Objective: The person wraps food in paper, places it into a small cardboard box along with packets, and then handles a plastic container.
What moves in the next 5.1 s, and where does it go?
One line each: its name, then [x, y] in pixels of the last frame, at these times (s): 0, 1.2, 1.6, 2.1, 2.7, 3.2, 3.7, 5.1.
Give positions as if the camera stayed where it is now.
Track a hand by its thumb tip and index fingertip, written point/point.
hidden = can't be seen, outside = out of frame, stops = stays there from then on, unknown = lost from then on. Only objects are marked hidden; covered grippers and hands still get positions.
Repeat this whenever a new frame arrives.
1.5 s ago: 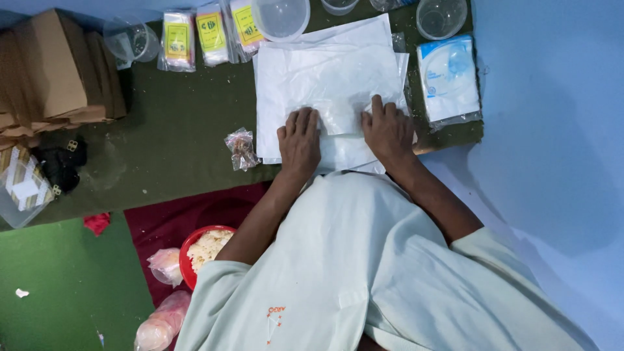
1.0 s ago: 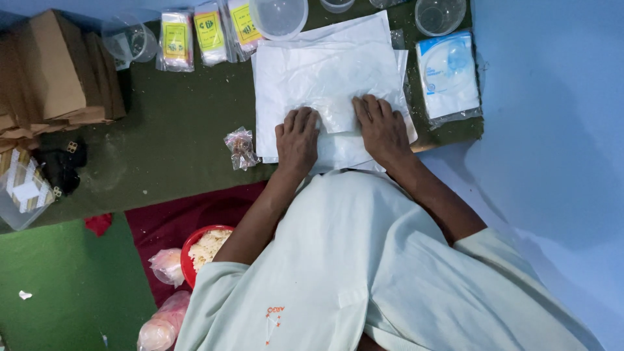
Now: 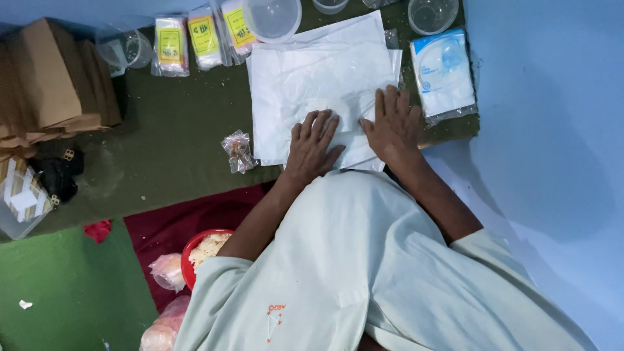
white paper-wrapped food parcel: [339, 113] [334, 114] [333, 113] [330, 113] [325, 114] [322, 113] [323, 114] [308, 117]
left hand: [342, 145]/[339, 116] [345, 150]/[337, 116] [344, 149]/[337, 117] [345, 151]/[336, 117] [337, 146]/[322, 116] [341, 153]/[335, 126] [340, 150]/[334, 127] [286, 108]/[267, 98]
right hand: [361, 120]/[379, 92] [370, 102]/[379, 84] [364, 104]/[376, 89] [353, 106]/[357, 102] [342, 106]/[335, 103] [334, 114]/[325, 97] [346, 115]/[336, 103] [323, 125]/[316, 104]

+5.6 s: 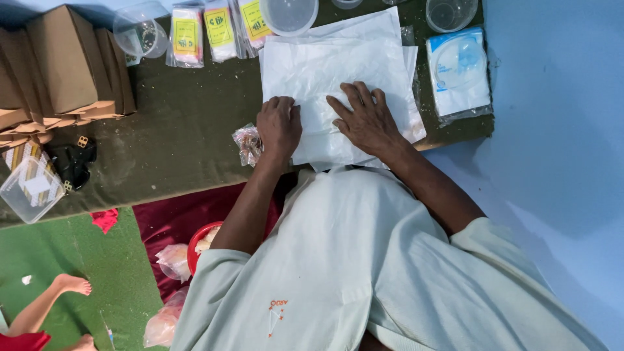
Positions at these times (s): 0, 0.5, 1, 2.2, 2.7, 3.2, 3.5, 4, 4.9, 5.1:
white paper-wrapped food parcel: [320, 111] [320, 113] [320, 113] [338, 115] [341, 112] [350, 111] [350, 111] [346, 111] stops
left hand: [297, 109]/[293, 104] [301, 105]/[300, 104] [301, 107]/[296, 104] [329, 102]/[329, 104] [339, 102]/[339, 100] [341, 89]/[350, 100] [342, 90]/[349, 101] [335, 109]/[337, 100] [350, 134]/[340, 91] [349, 125]/[332, 91]
right hand: [334, 121]/[329, 99] [335, 120]/[330, 99] [333, 121]/[329, 99] [351, 119]/[348, 101] [345, 122]/[342, 103] [361, 122]/[362, 81] [360, 105]/[366, 87] [358, 106]/[357, 92] [350, 114]/[351, 89] [350, 114]/[352, 90]

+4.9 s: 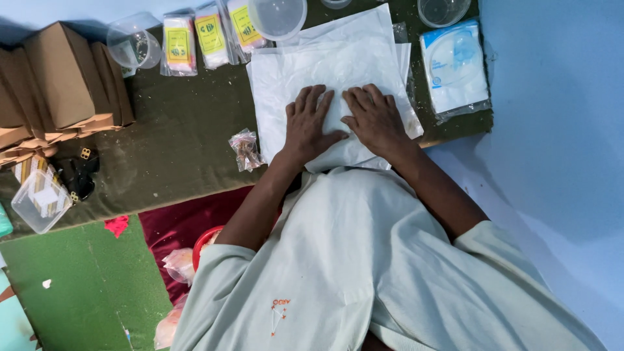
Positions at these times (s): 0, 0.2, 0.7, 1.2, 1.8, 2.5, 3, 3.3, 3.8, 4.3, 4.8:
white paper-wrapped food parcel: [335, 113] [334, 113] [336, 112] [332, 112] [333, 111] [330, 108] [336, 101] [368, 54] [365, 60] [365, 53] [368, 59]
left hand: [344, 137]/[332, 94] [342, 128]/[323, 94] [335, 127]/[317, 104] [333, 127]/[316, 106] [327, 127]/[323, 111] [324, 124]/[315, 108] [332, 126]/[312, 106] [327, 127]/[313, 109] [327, 126]/[318, 114] [305, 128]/[294, 111] [296, 131]/[283, 111]
right hand: [343, 117]/[342, 92] [343, 117]/[344, 92] [346, 117]/[359, 85] [343, 119]/[358, 108] [342, 113]/[354, 107] [335, 110]/[353, 91] [338, 103]/[353, 90] [365, 64]/[379, 41] [362, 70]/[359, 71] [356, 78]/[358, 63] [317, 137]/[315, 116]

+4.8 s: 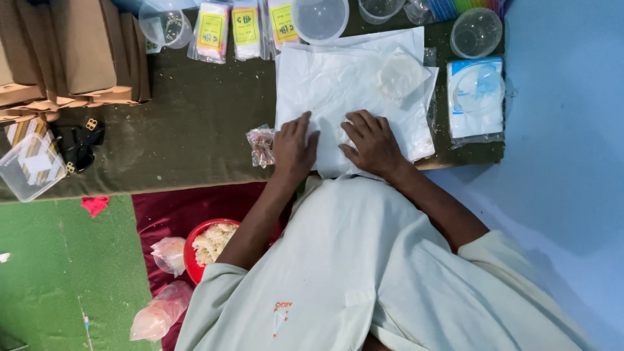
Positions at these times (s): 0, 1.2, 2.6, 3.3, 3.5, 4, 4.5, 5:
small brown cardboard box: [86, 44] [86, 43] [337, 132] [338, 131] [336, 135] [347, 134] [342, 124] [333, 116]
left hand: [317, 134]/[309, 113] [128, 76]/[119, 60] [317, 158]/[319, 153] [328, 155]/[322, 152] [337, 167]/[323, 162] [323, 117]/[318, 78] [308, 114]/[298, 103] [297, 133]/[285, 123]
right hand: [339, 144]/[341, 122] [344, 138]/[345, 124] [374, 123]/[370, 109] [349, 164]/[355, 121] [352, 163]/[351, 123] [373, 147]/[390, 151] [373, 132]/[379, 122] [361, 118]/[365, 100]

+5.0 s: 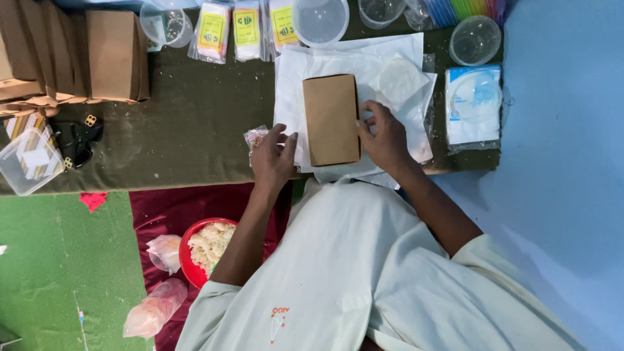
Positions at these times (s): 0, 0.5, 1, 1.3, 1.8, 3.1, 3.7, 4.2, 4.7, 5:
white paper-wrapped food parcel: [401, 81] [401, 81] [401, 81] [401, 81] [401, 81] [397, 83] [394, 86] [393, 92] [349, 114] [351, 115]
left hand: [296, 136]/[285, 126] [312, 139]/[303, 121] [352, 183]/[320, 122] [345, 174]/[318, 121] [298, 152]/[276, 140] [281, 148]/[288, 145] [279, 146]/[281, 139] [282, 150]/[285, 143] [283, 154]/[287, 147] [284, 155]/[288, 147]
right hand: [360, 122]/[364, 105] [363, 130]/[361, 114] [361, 142]/[362, 117] [346, 140]/[343, 134] [367, 127]/[376, 94] [387, 90]/[409, 63] [383, 95]/[400, 79] [386, 91]/[399, 92] [346, 116]/[371, 91] [352, 137]/[354, 116]

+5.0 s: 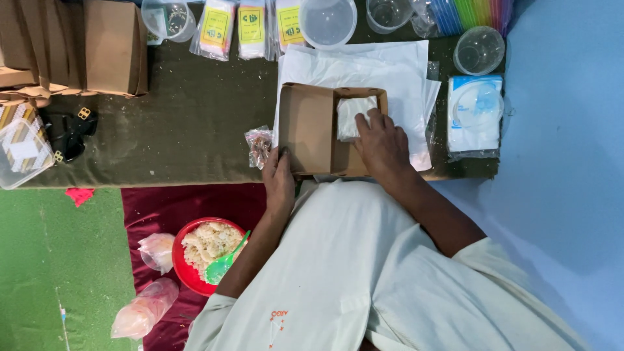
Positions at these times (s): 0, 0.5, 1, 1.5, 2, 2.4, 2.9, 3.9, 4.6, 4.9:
small clear sachet of brown condiment: [258, 144] [258, 144] [258, 144] [258, 144] [260, 143] [258, 144] [259, 143] [250, 134] [330, 154] [363, 129]
left hand: [287, 155]/[291, 147] [288, 153]/[293, 145] [260, 141]/[273, 138] [245, 142]/[234, 141] [266, 150]/[254, 148] [252, 144]/[250, 141] [260, 149]/[248, 154] [248, 148]/[250, 151] [321, 170]/[317, 166] [247, 151]/[248, 144]
right hand: [356, 140]/[359, 118] [354, 125]/[351, 108] [350, 127]/[351, 111] [350, 132]/[349, 124] [346, 136]/[347, 129] [346, 134]/[347, 127] [347, 136]/[348, 128] [335, 148]/[330, 140] [325, 149]/[327, 153] [364, 127]/[362, 131]

